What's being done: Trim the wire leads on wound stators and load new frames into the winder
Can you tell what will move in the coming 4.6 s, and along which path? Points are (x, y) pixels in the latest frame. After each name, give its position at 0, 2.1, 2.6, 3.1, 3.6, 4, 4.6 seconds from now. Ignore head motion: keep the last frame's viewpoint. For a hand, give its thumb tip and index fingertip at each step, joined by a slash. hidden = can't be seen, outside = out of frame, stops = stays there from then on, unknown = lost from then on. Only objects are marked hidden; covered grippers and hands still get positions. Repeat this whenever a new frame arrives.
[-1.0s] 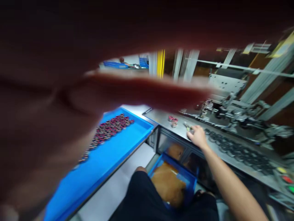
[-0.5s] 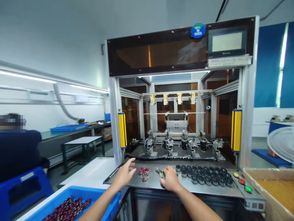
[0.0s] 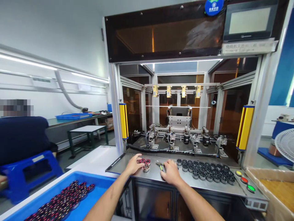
red-wire wound stator: (142, 162) hidden (115, 210) outside outside outside outside

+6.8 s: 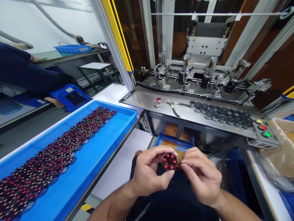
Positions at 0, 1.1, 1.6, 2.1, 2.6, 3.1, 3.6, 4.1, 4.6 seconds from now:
red-wire wound stator: (169, 161) (175, 162) (176, 159) (178, 155) (181, 163) (183, 164) (182, 165) (181, 165) (178, 160)
left hand: (173, 172)/(176, 154) (182, 176)/(177, 155) (182, 184)/(173, 142) (170, 168)/(179, 156) (178, 169)/(180, 161) (189, 178)/(182, 156) (185, 176)/(181, 158) (183, 176)/(180, 159) (175, 171)/(178, 161)
right hand: (183, 166)/(182, 166) (190, 171)/(187, 171) (188, 160)/(185, 163) (190, 155)/(187, 161) (192, 165)/(190, 169) (188, 157)/(186, 167) (187, 157)/(187, 167) (187, 158)/(186, 167) (187, 155)/(186, 164)

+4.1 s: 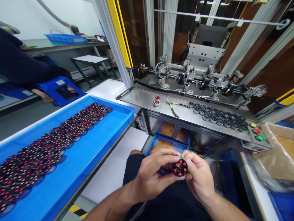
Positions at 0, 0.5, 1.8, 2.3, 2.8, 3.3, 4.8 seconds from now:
red-wire wound stator: (180, 167) (178, 162) (182, 173) (173, 170) (163, 171) (165, 157) (178, 156)
left hand: (182, 178)/(181, 161) (174, 173)/(178, 164) (176, 169)/(185, 174) (163, 164)/(179, 173) (149, 149)/(175, 160) (164, 173)/(160, 148) (179, 169)/(179, 149)
right hand: (186, 160)/(185, 169) (186, 156)/(185, 166) (192, 177)/(187, 174) unknown

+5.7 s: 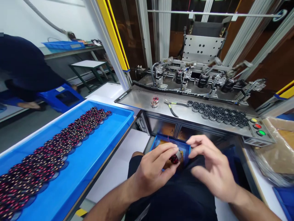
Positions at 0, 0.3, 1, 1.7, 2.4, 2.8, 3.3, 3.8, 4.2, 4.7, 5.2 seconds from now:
red-wire wound stator: (175, 157) (175, 164) (157, 165) (144, 151) (163, 151) (165, 153) (165, 152) (163, 158) (163, 158) (165, 160) (165, 161)
green-handled wire cutters: (172, 106) (172, 106) (172, 106) (176, 106) (185, 171) (183, 175) (183, 171) (180, 174) (181, 170) (181, 170) (192, 170)
left hand: (175, 162)/(181, 150) (172, 171)/(182, 158) (160, 175)/(160, 159) (142, 151)/(145, 145) (166, 158)/(165, 143) (167, 160)/(166, 146) (166, 160)/(165, 145) (162, 162)/(164, 153) (163, 164)/(165, 155) (164, 166)/(166, 158) (164, 167)/(164, 155)
right hand: (188, 166)/(189, 159) (188, 158)/(187, 162) (179, 147)/(179, 149) (176, 108)/(177, 106) (184, 182)/(181, 160) (184, 187)/(178, 164) (184, 182)/(177, 164) (182, 183)/(175, 162) (183, 180)/(175, 161) (183, 177)/(175, 159) (194, 184)/(187, 162)

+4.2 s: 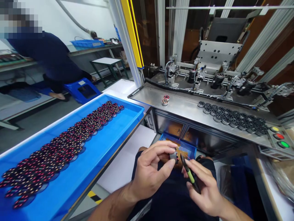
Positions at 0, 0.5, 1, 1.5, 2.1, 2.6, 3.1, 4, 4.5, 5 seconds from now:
red-wire wound stator: (173, 157) (175, 159) (175, 160) (175, 157) (175, 159) (175, 157) (161, 154) (112, 154) (87, 140) hidden
green-handled wire cutters: (189, 172) (189, 172) (201, 173) (198, 185) (195, 182) (195, 179) (204, 169) (187, 105) (184, 102) (183, 103)
left hand: (172, 162)/(175, 154) (174, 165)/(177, 157) (173, 166)/(175, 154) (170, 162)/(175, 154) (170, 165)/(171, 153) (169, 164)/(172, 151) (155, 160)/(160, 137) (108, 162)/(110, 139) (92, 142)/(90, 136) (95, 143)/(97, 139)
right hand: (190, 182)/(184, 161) (190, 179)/(184, 159) (202, 188)/(197, 164) (206, 212)/(195, 175) (201, 204)/(191, 169) (196, 194)/(184, 167) (206, 187)/(196, 164) (185, 110)/(188, 103) (182, 106)/(187, 102) (181, 106)/(186, 102)

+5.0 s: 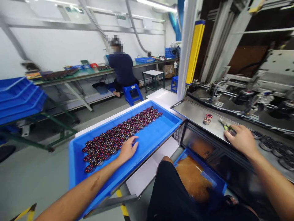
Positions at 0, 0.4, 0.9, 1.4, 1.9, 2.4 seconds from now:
green-handled wire cutters: (227, 127) (229, 131) (224, 130) (233, 134) stops
copper-wire wound stator: (207, 121) (207, 121) (205, 121) (222, 170) (233, 202) (236, 200)
left hand: (138, 142)/(139, 138) (179, 124)/(179, 119) (207, 126)/(205, 113) (216, 176)/(223, 163) outside/(245, 196) (229, 208)/(235, 180)
right hand: (226, 131)/(230, 128) (227, 133)/(228, 131) (225, 134)/(226, 130) (233, 176)/(228, 177) outside/(234, 220) outside

